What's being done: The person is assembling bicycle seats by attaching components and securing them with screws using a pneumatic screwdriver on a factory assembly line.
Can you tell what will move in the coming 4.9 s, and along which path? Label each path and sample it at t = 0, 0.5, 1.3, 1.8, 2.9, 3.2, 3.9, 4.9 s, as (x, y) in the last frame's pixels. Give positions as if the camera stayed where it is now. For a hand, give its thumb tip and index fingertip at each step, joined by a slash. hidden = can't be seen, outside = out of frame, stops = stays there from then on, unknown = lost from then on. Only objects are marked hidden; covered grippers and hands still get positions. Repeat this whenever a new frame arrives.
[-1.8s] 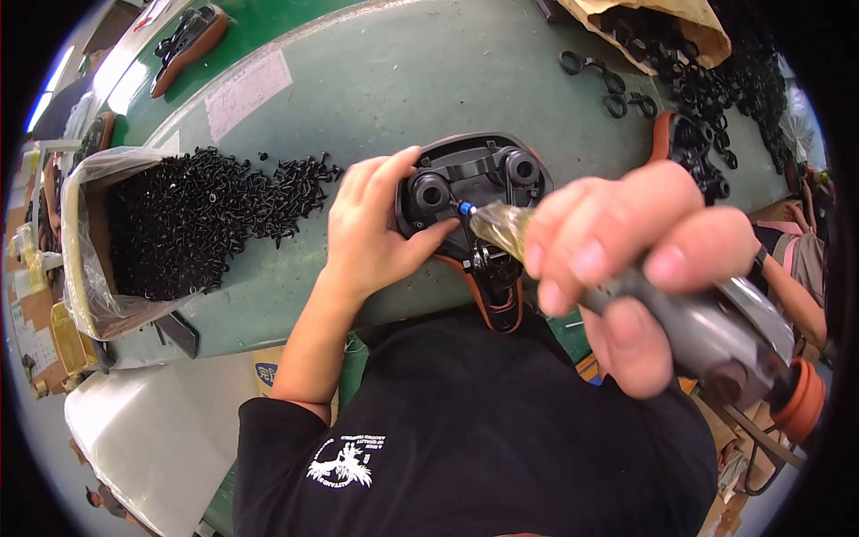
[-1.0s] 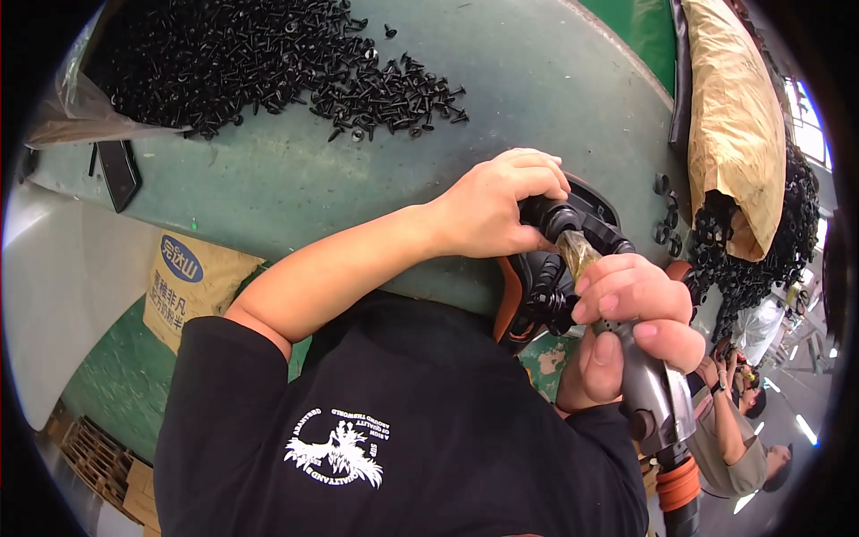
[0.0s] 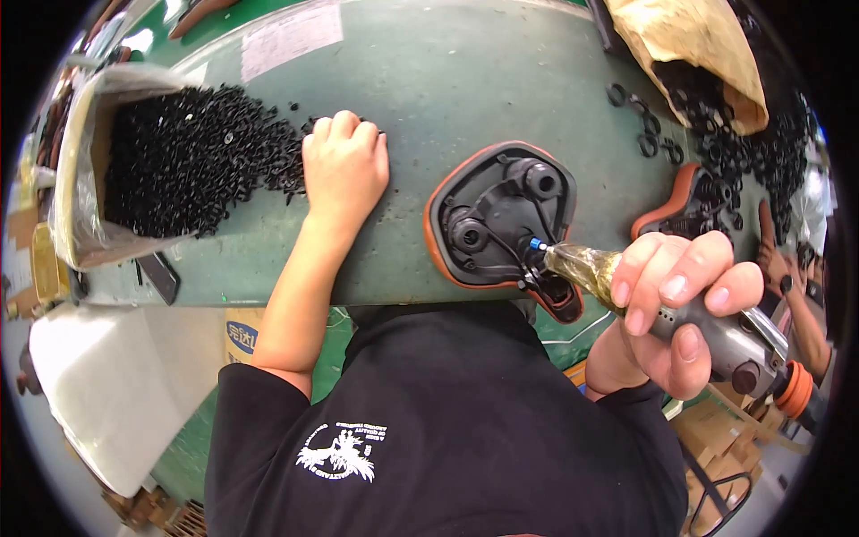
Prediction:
pneumatic screwdriver: (685, 320) (718, 347) (733, 342) (696, 278) (715, 296) (692, 273) (623, 295) (684, 371)
brown and black bicycle seat: (506, 226) (506, 226) (521, 230) (525, 232) (398, 44) outside stops
brown and black bicycle seat: (685, 208) (685, 208) (685, 208) (685, 208) (685, 208) (692, 216) (536, 224) (541, 209)
small black screw: hidden (527, 270) (689, 248) hidden hidden hidden hidden hidden
left hand: (382, 140)/(370, 138) (513, 273)/(535, 245) (507, 198)/(528, 155) (520, 208)/(544, 176) (352, 17)/(343, 5) (352, 128)/(346, 106) (345, 134)/(343, 133) (497, 277)/(515, 278)
right hand: (680, 343)/(720, 300) (714, 394)/(754, 365) (714, 353)/(759, 323) (656, 273)/(701, 235) (704, 267)/(712, 260) (679, 253)/(685, 251) (593, 321)/(592, 292) (651, 404)/(711, 373)

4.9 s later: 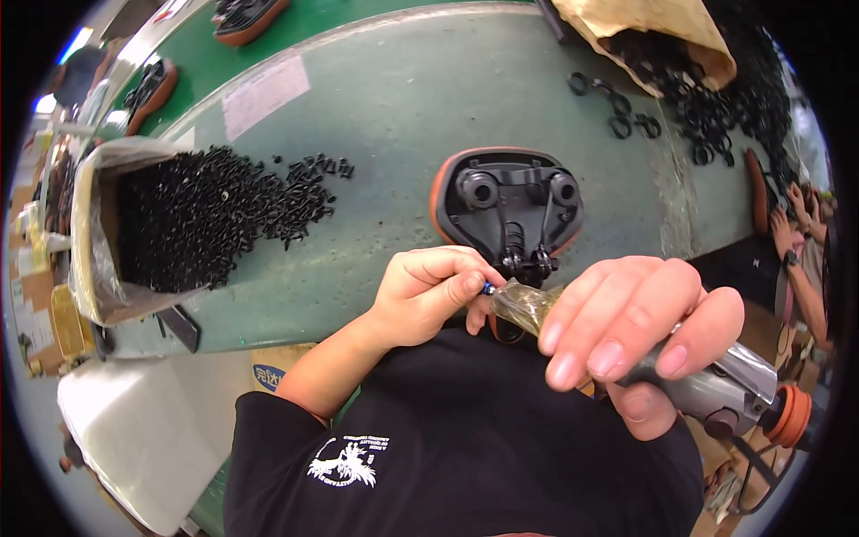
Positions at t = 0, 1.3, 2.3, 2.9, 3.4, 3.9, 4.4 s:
pneumatic screwdriver: (651, 360) (498, 270) (660, 313) (718, 357) (727, 317) (625, 266) (626, 220)
brown and black bicycle seat: (507, 217) (516, 232) (502, 237) (502, 237) (502, 237) (498, 258) (503, 254)
small black screw: hidden hidden hidden (532, 288) (643, 218) hidden hidden
left hand: (474, 291)/(494, 289) (491, 211)/(480, 170) (348, 178)/(345, 173) (527, 298)/(547, 280) (495, 218)/(520, 153) (510, 225)/(521, 193) (520, 224)/(525, 190)
right hand: (621, 399)/(682, 358) (479, 264)/(500, 232) (639, 336)/(696, 296) (695, 413)/(747, 375) (702, 340)/(764, 288) (568, 254)/(603, 219) (562, 199)/(582, 164)

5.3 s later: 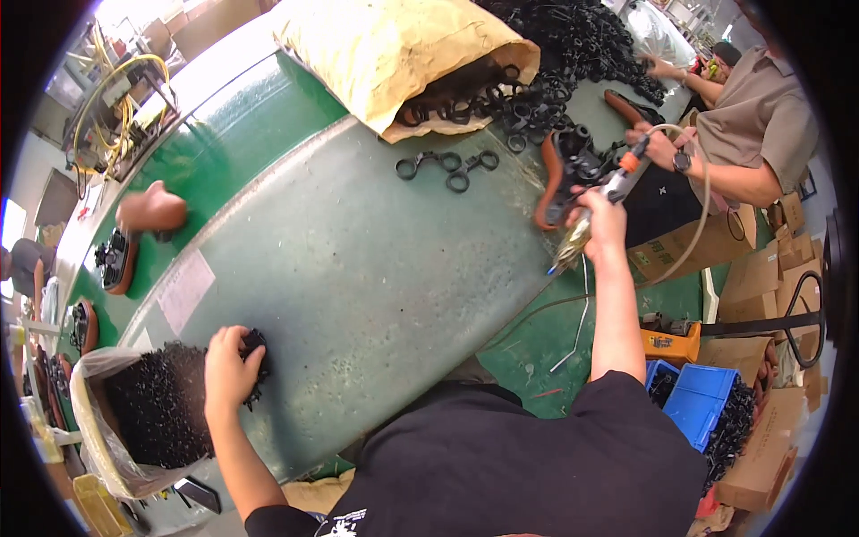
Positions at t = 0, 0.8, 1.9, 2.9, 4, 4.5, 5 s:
pneumatic screwdriver: (604, 199) (502, 324) (461, 373) (330, 400) (303, 420) (420, 373) (486, 371)
brown and black bicycle seat: (569, 175) (356, 344) (373, 336) stops
small black screw: hidden (300, 393) (335, 359) hidden hidden hidden hidden
left hand: (253, 349)/(242, 338) (296, 394)/(290, 383) (348, 345)/(315, 326) (345, 346)/(311, 325) (360, 362)/(331, 339) (269, 361)/(275, 361) (381, 394)/(388, 377)
right hand: (581, 195)/(583, 192) (480, 338)/(475, 298) (477, 405)/(472, 358) (344, 403)/(301, 376) (321, 422)/(274, 398) (447, 397)/(422, 359) (504, 426)/(519, 375)

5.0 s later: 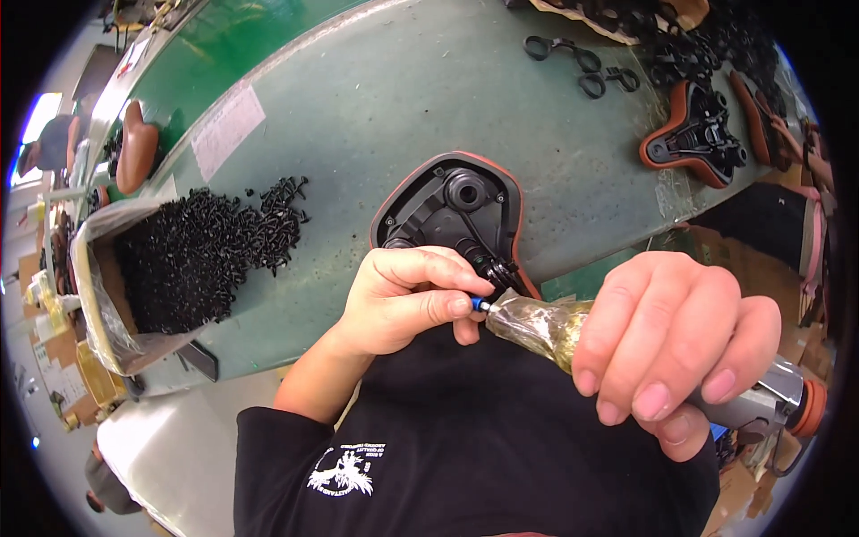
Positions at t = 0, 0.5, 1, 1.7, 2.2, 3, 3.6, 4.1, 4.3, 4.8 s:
pneumatic screwdriver: (664, 360) (677, 384) (667, 312) (511, 230) (526, 225) (708, 186) (525, 244) (653, 265) (609, 301) (600, 373)
brown and black bicycle seat: (454, 222) (454, 222) (454, 246) (430, 260) (417, 266) (212, 12) stops
brown and black bicycle seat: (694, 132) (694, 132) (694, 132) hidden hidden (698, 137) (484, 209) stops
small black screw: (468, 301) (472, 275) (479, 222) hidden hidden hidden hidden hidden hidden hidden
left hand: (460, 306)/(478, 287) (479, 272)/(498, 278) (451, 214)/(473, 161) (475, 213)/(466, 174) (474, 211)/(469, 170) (270, 165)/(264, 161) (281, 223)/(277, 223) (272, 213)/(260, 202) (336, 241)/(343, 213) (389, 273)/(399, 246)
right hand: (648, 436)/(715, 393) (641, 439)/(709, 409) (634, 306)/(695, 249) (489, 227)/(517, 171) (497, 224)/(476, 144) (693, 165)/(698, 160) (527, 299)/(511, 280) (592, 316)/(607, 275) (532, 371)/(541, 303) (512, 429)/(544, 396)

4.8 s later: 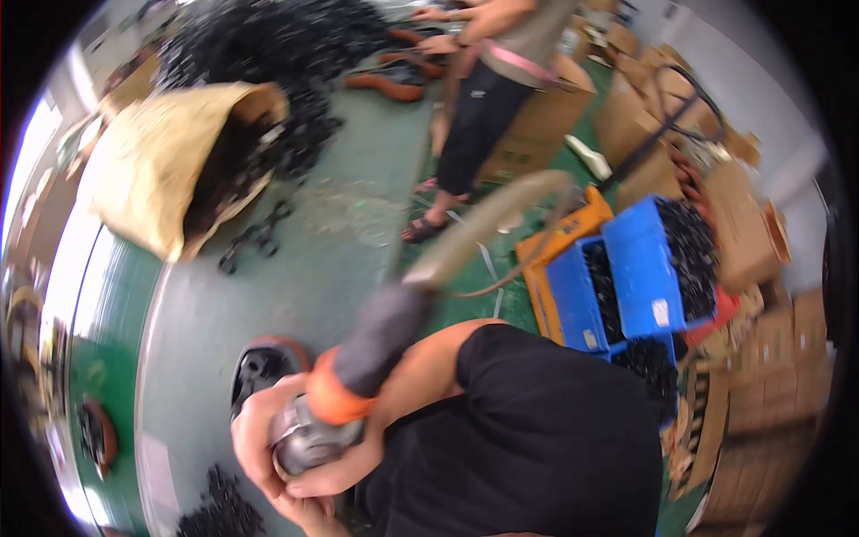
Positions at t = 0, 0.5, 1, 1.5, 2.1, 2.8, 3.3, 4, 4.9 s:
pneumatic screwdriver: (315, 430) (241, 441) (205, 448) (217, 464) (223, 439) (246, 415) (267, 401) (242, 367) (215, 398)
brown and black bicycle seat: (271, 379) (271, 379) (285, 400) (296, 398) (284, 403) (284, 403) (284, 403) (303, 405) (315, 408)
left hand: (287, 470)/(279, 452) (276, 443)/(226, 429) (266, 415)/(232, 406) (270, 411)/(235, 407) (242, 483)/(233, 481) (268, 454)/(267, 442) (272, 436)/(283, 422) (275, 403)/(256, 385) (278, 394)/(257, 388)
right hand: (300, 494)/(265, 471) (276, 456)/(203, 421) (216, 461)/(186, 434) (221, 459)/(205, 456) (238, 449)/(200, 423) (268, 444)/(229, 414) (286, 437)/(256, 398) (247, 389)/(215, 362) (221, 409)/(188, 390)

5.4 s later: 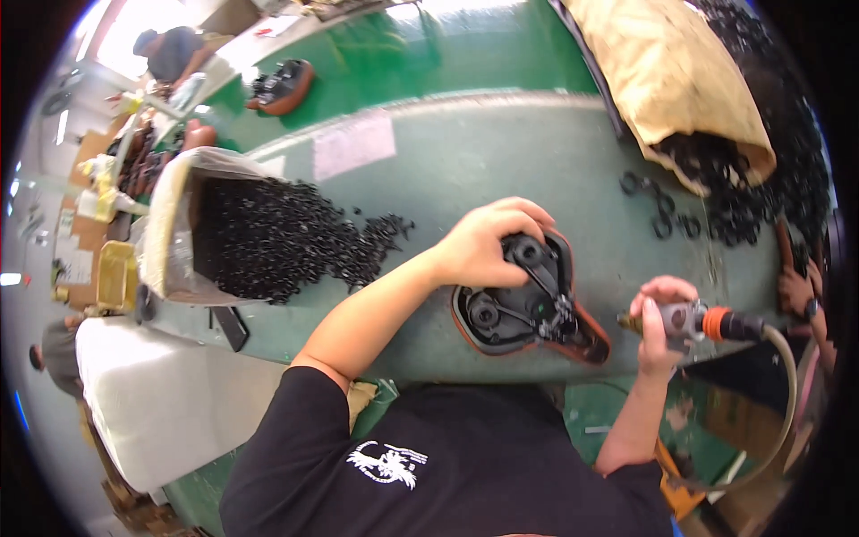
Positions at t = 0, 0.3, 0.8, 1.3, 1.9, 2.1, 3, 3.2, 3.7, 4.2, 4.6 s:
pneumatic screwdriver: (678, 321) (672, 317) (645, 295) (578, 319) (612, 317) (678, 337) (590, 335) (594, 350) (618, 421) (629, 419) (637, 413)
brown and black bicycle seat: (526, 298) (356, 87) (311, 63) stops
brown and black bicycle seat: hidden hidden (695, 273) (695, 273) (695, 273) (695, 273) (545, 277) (531, 294) (529, 289) (529, 289) (530, 303)
small black screw: hidden hidden hidden hidden hidden hidden hidden hidden (497, 362) (512, 346) (530, 323)
left hand: (519, 270)/(535, 244) (330, 102)/(305, 103) (355, 265)/(324, 236) (395, 216)/(382, 198) (353, 220)/(335, 208) (347, 234)/(342, 223) (405, 258)/(414, 246) (432, 277)/(445, 268) (491, 369)/(506, 355) (493, 356)/(512, 358) (504, 284)/(503, 243)
right hand: (646, 303)/(662, 286) (640, 300)/(657, 282) (600, 285)/(613, 261) (526, 307)/(536, 287) (562, 309)/(581, 286) (648, 322)/(663, 305) (566, 353)/(570, 322) (569, 388)/(567, 352) (606, 464)/(653, 424) (592, 458)/(643, 427) (625, 450)/(668, 417)

